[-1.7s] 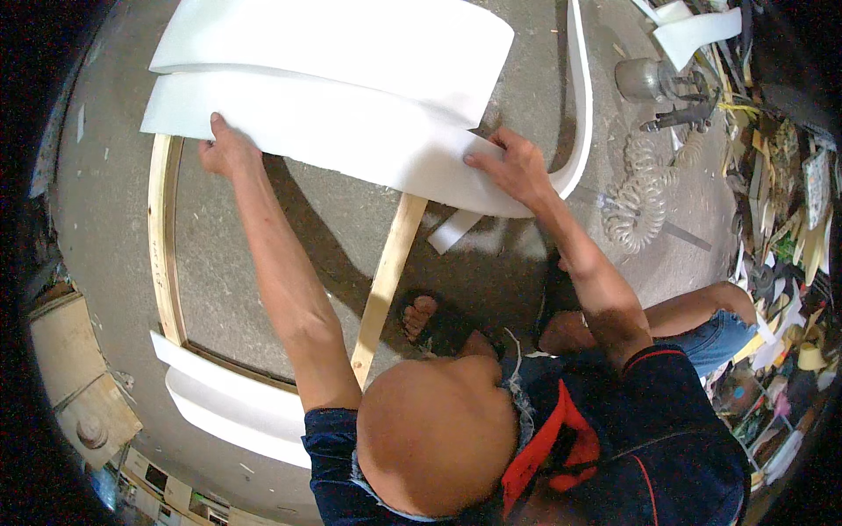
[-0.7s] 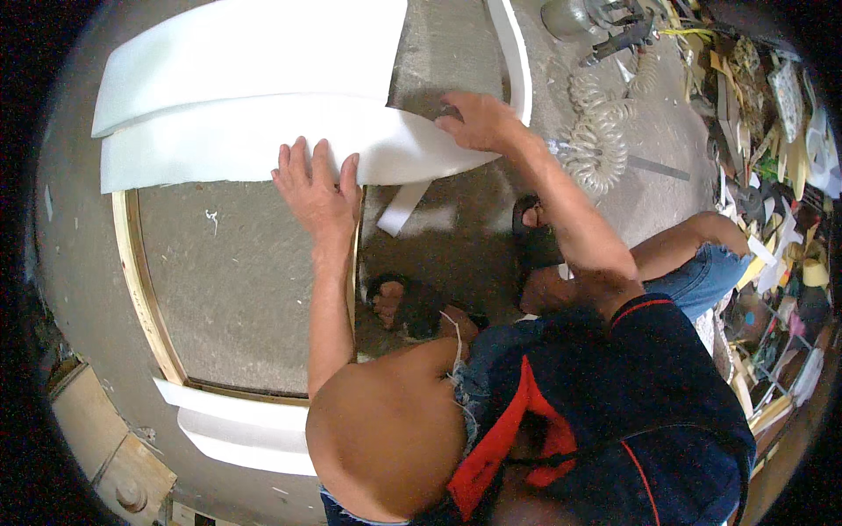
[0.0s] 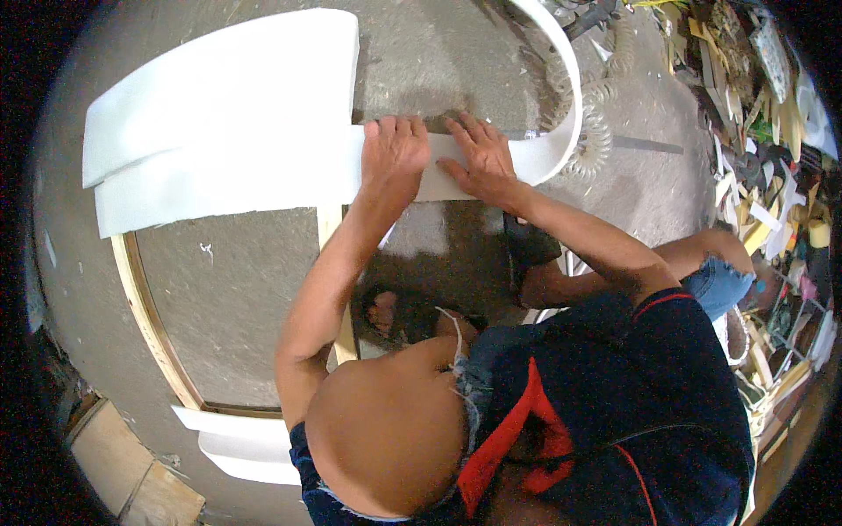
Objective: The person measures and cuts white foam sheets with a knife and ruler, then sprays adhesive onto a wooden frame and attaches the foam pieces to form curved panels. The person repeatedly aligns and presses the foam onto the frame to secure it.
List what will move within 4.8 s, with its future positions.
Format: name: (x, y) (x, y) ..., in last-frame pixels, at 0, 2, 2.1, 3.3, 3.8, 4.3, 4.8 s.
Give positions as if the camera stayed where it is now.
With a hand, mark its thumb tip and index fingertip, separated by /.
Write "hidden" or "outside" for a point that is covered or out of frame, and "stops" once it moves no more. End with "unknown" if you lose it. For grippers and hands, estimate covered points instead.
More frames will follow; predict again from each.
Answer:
long white foam strip: (368, 163) (410, 166) (408, 167) (386, 172) (379, 179) (363, 208) (323, 218)
long knife with wooden handle: hidden hidden hidden (579, 182) (489, 142) (541, 128) (522, 119)
left hand: (414, 147)/(411, 129) (387, 140)/(375, 140) (383, 141)/(370, 141) (407, 104)/(390, 99) (407, 102)/(397, 101) (218, 227)/(225, 228) (187, 256)/(197, 239)
right hand: (444, 163)/(453, 122) (363, 186)/(359, 168) (362, 185)/(358, 168) (612, 231)/(609, 220) (531, 187)/(539, 182) (538, 175)/(546, 157) (482, 186)/(461, 166)

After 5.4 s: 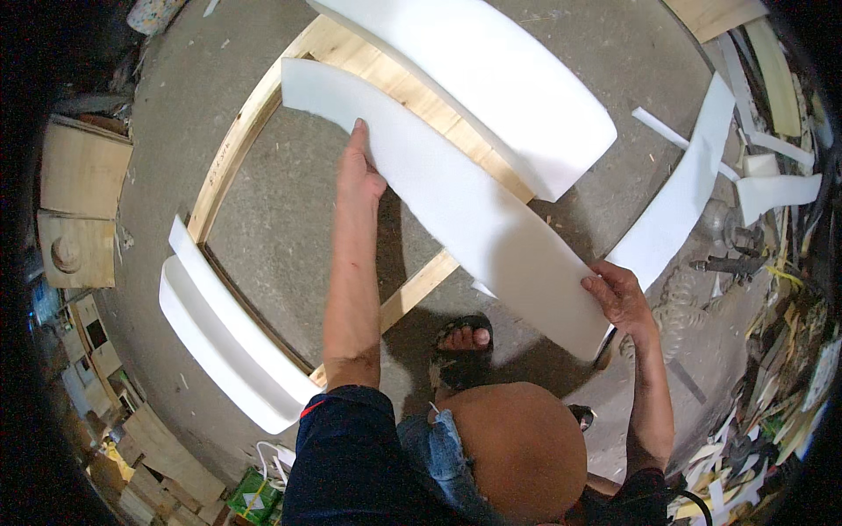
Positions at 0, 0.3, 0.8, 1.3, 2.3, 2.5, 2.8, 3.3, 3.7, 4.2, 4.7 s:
long white foam strip: (480, 226) (471, 203) (474, 182) (472, 178) (481, 180) (484, 185) (482, 186) (466, 182) (495, 210) stops
left hand: (357, 121)/(369, 123) (323, 98)/(320, 98) (330, 84)/(325, 88) (337, 82)/(333, 88) (341, 78)/(324, 84) (342, 75)/(320, 81) (343, 71)/(335, 70) (337, 78)/(327, 78) (357, 80)/(338, 73) (513, 224)/(520, 205) (530, 219)/(539, 202)
right hand: (584, 279)/(583, 276) (573, 259)/(580, 262) (560, 232)/(570, 240) (563, 232)/(570, 240) (562, 224)/(569, 232) (560, 222)/(568, 229) (553, 224)/(562, 229) (551, 226)/(560, 234) (541, 222)/(553, 229) (552, 233)/(552, 235) (551, 228)/(548, 229)

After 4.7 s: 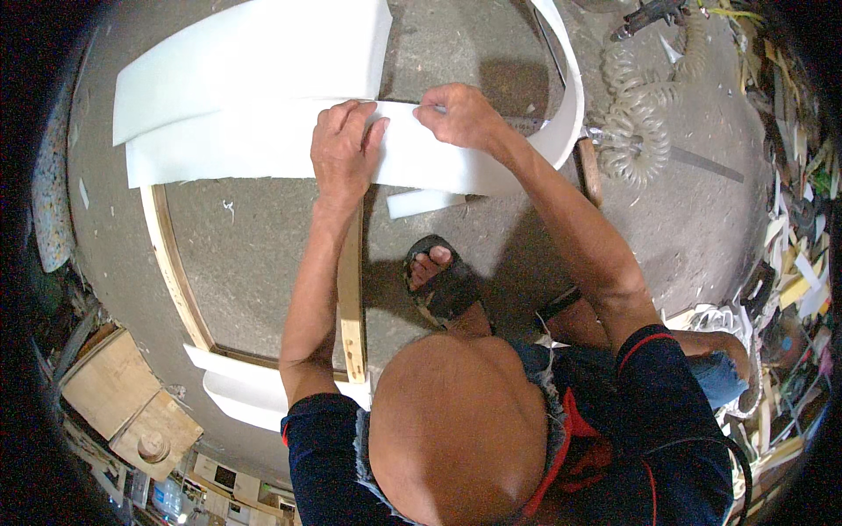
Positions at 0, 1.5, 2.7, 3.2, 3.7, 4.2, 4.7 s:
long white foam strip: (355, 142) (423, 96) (356, 136) (354, 138) stops
long knife with wooden handle: (581, 147) (581, 147) (507, 115) (508, 120) (510, 119) (511, 119) (507, 112)
left hand: (383, 123)/(374, 104) (427, 27)/(424, 30) (426, 41)/(416, 41) stops

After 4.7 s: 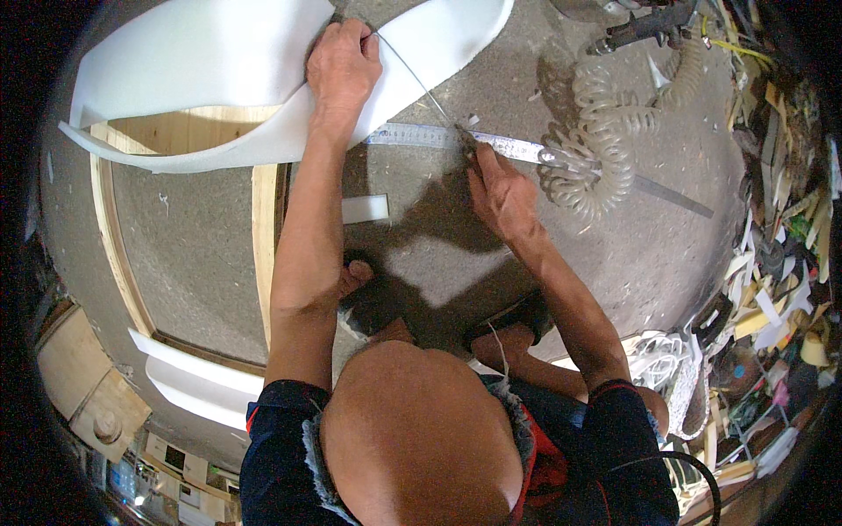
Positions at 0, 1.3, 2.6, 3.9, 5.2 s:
long white foam strip: (283, 135) (237, 147) (415, 108) (400, 109) (400, 109)
long knife with wooden handle: (450, 121) (491, 197) (478, 209) (497, 210) (497, 210)
long steel ruler: (539, 154) (539, 154) (539, 154) (539, 154) (569, 160)
metal spray gun with canister: (618, 11) (618, 11) (618, 11) outside hidden
left hand: (374, 38)/(363, 36) (356, 60)/(340, 43) (394, 97)/(381, 91) (282, 192)/(264, 187) (315, 187)/(290, 175)
right hand: (473, 173)/(478, 148) (520, 244)/(531, 212) (477, 243)/(504, 214) outside/(645, 16) (618, 186)/(633, 166)

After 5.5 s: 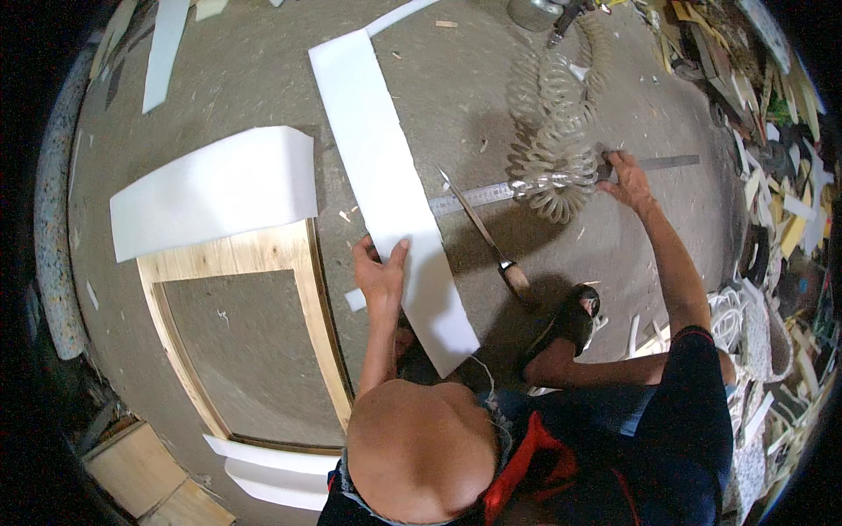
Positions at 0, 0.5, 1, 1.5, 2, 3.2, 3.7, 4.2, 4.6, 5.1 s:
long white foam strip: (392, 197) (384, 195) (381, 199) (397, 192) (415, 200) (375, 192) stops
long steel ruler: (553, 181) (548, 179) (595, 187) (578, 216) (551, 184) (393, 170) (410, 201) (414, 218) (418, 224) (404, 188)
coiled translucent air hose: (555, 145) (555, 145) (569, 139) (554, 113) (542, 51) (534, 134) stops
left hand: (400, 240)/(377, 235) (382, 216)/(380, 209) (369, 213)/(372, 209) (428, 254)/(426, 250) (437, 252)/(432, 241) (349, 95)/(335, 79) (350, 89)/(339, 70) (351, 83)/(331, 67) (348, 84)/(330, 69) (354, 90)/(336, 73)
right hand: (598, 181)/(607, 162) (599, 182)/(606, 159) (633, 200)/(637, 191) (601, 257)/(617, 269) (536, 129)/(541, 158) (396, 194)/(413, 180) (436, 255)/(458, 224) (476, 325)/(490, 310) stops

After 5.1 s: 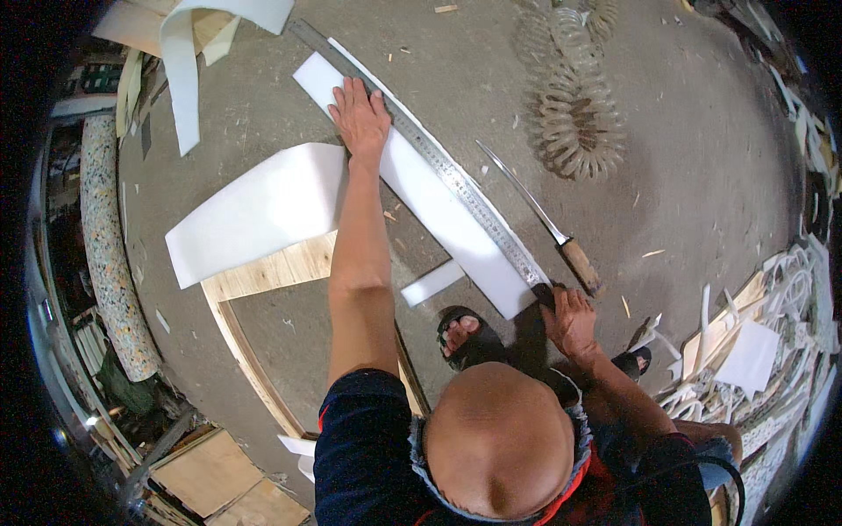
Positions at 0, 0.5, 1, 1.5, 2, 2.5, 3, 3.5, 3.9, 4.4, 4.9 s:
long knife with wooden handle: (549, 226) (549, 226) (549, 226) (552, 229) (449, 141) (388, 91) (387, 91) (384, 85) (445, 152) (478, 198) (546, 297)
long steel ruler: (451, 178) (452, 178) (473, 205) (471, 202) (439, 158) (435, 163) (435, 163) (441, 166) (441, 164) (449, 177) (472, 208)
left hand: (376, 93)/(355, 81) (377, 92)/(357, 77) (373, 90)/(346, 67) (384, 122)/(348, 68) (399, 131)/(354, 71) (402, 134)/(356, 71) (401, 134)/(356, 71) (398, 133)/(355, 70) (394, 132)/(352, 68) (468, 229)/(422, 160) (500, 265)/(449, 193)

